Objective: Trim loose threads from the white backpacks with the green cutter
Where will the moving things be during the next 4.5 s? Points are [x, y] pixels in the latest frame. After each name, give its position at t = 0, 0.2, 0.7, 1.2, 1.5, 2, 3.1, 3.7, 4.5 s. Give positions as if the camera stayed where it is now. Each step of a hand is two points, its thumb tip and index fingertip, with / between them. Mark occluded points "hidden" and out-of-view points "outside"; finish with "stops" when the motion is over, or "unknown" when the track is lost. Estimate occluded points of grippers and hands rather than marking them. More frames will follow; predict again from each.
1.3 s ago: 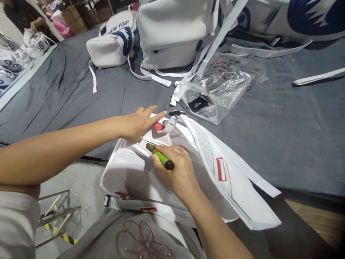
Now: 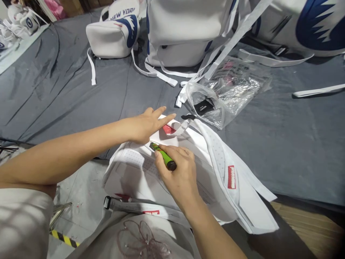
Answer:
green thread cutter: [163, 156] [163, 155] [170, 157] [164, 155] [165, 154] [166, 156] [301, 113] [234, 120] [230, 184]
white shark backpack: [167, 176] [167, 176] [168, 176] [166, 176] [166, 175] [166, 176] [166, 176] [166, 173] [142, 209]
black card tag: [204, 107] [204, 107] [204, 107] [204, 107] [204, 107] [204, 107] [204, 107] [207, 108] [163, 149]
left hand: [146, 137]/[174, 116] [146, 138]/[176, 115] [145, 136]/[176, 115] [146, 135]/[176, 115] [146, 135]/[177, 115] [145, 135]/[174, 116] [144, 133]/[174, 117] [142, 132]/[173, 118] [161, 150]/[165, 154]
right hand: [157, 152]/[155, 149] [156, 152]/[154, 149] [165, 155]/[164, 150] [162, 155]/[157, 148] [160, 155]/[155, 148] [160, 154]/[156, 147] [269, 102]/[262, 84] [208, 118]/[204, 118] [180, 159]/[175, 151]

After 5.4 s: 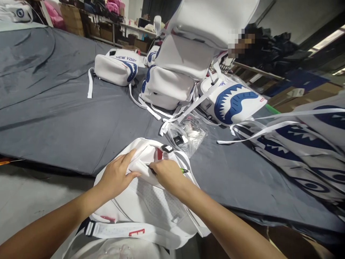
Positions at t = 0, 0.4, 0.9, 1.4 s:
right hand: [159, 171]/[154, 173] [160, 172]/[155, 173] [160, 173]/[155, 174] [168, 175]/[157, 170]

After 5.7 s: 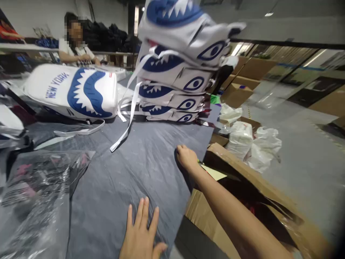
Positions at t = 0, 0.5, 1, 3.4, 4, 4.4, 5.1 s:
stack of shark backpacks: [172, 86] [166, 98] [158, 96] hidden hidden hidden hidden
right hand: [179, 152]/[177, 150] [145, 119]/[145, 117] [142, 128]/[143, 128] unknown

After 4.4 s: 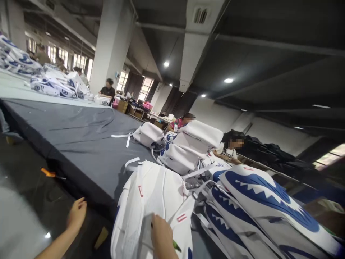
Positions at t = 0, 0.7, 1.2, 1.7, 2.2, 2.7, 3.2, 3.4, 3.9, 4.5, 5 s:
green thread cutter: [175, 245] hidden hidden hidden hidden [198, 224] [200, 196] [199, 188] [201, 209] [197, 227] [196, 230]
white shark backpack: [154, 212] [153, 208] [155, 208] [156, 203] [161, 197] [158, 197] [159, 197] [160, 195] [172, 191] [163, 191] [166, 187]
right hand: [154, 215]/[152, 211] [177, 245]/[188, 241] [172, 256]/[183, 248] [170, 255]/[179, 248] [179, 213]/[175, 209] [176, 208]/[173, 210] [181, 182]/[177, 184] [182, 174]/[179, 176] [196, 198]/[194, 194] [187, 217]/[189, 215] [186, 217]/[185, 219]

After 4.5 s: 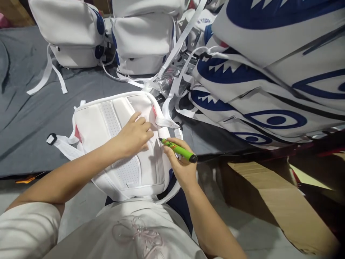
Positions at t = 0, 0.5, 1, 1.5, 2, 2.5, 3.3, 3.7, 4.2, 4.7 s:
green thread cutter: [179, 150] [178, 155] [175, 151] [175, 150] [173, 148] [173, 149] [174, 156] [237, 240] [171, 189] [156, 179]
white shark backpack: [121, 144] [118, 140] [115, 140] [115, 139] [115, 138] [116, 140] [122, 158] [105, 223] [143, 229] [143, 197]
left hand: [148, 144]/[145, 138] [152, 149]/[145, 150] [147, 146]/[145, 150] [149, 148]/[145, 152] [149, 147]/[145, 152] [150, 147]/[144, 149] [144, 144]/[139, 142] [147, 191]/[135, 183] [131, 154]/[139, 136] [140, 146]/[153, 118]
right hand: [164, 147]/[167, 141] [164, 148]/[164, 149] [157, 146]/[158, 149] [158, 144]/[159, 149] [158, 143]/[159, 147] [159, 144]/[159, 148] [158, 153]/[160, 156] [191, 215]/[191, 195] [156, 177]/[148, 168] [145, 181]/[143, 165]

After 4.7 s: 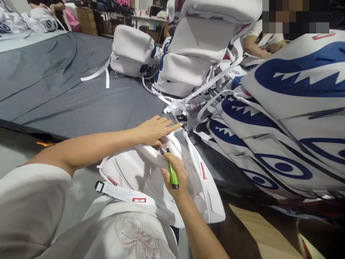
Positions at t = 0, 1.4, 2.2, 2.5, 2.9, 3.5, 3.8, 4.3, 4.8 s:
green thread cutter: [172, 170] [174, 157] [170, 152] [168, 152] [168, 152] [168, 153] [168, 152] [169, 153] [173, 156]
white shark backpack: [159, 180] [159, 165] [159, 164] [157, 163] [156, 164] [154, 164] [154, 163] [154, 163] [160, 166]
left hand: [161, 144]/[182, 126] [161, 138]/[180, 127] [164, 135]/[179, 127] [164, 134]/[179, 127] [163, 135]/[179, 127] [162, 136]/[179, 127] [162, 135]/[178, 127] [162, 135]/[179, 127] [152, 147]/[173, 125]
right hand: [163, 169]/[165, 157] [171, 156]/[166, 150] [165, 150]/[163, 146] [163, 149]/[161, 147] [164, 150]/[163, 148] [164, 151]/[162, 147] [164, 151]/[162, 147] [164, 151]/[162, 147] [166, 151]/[164, 151]

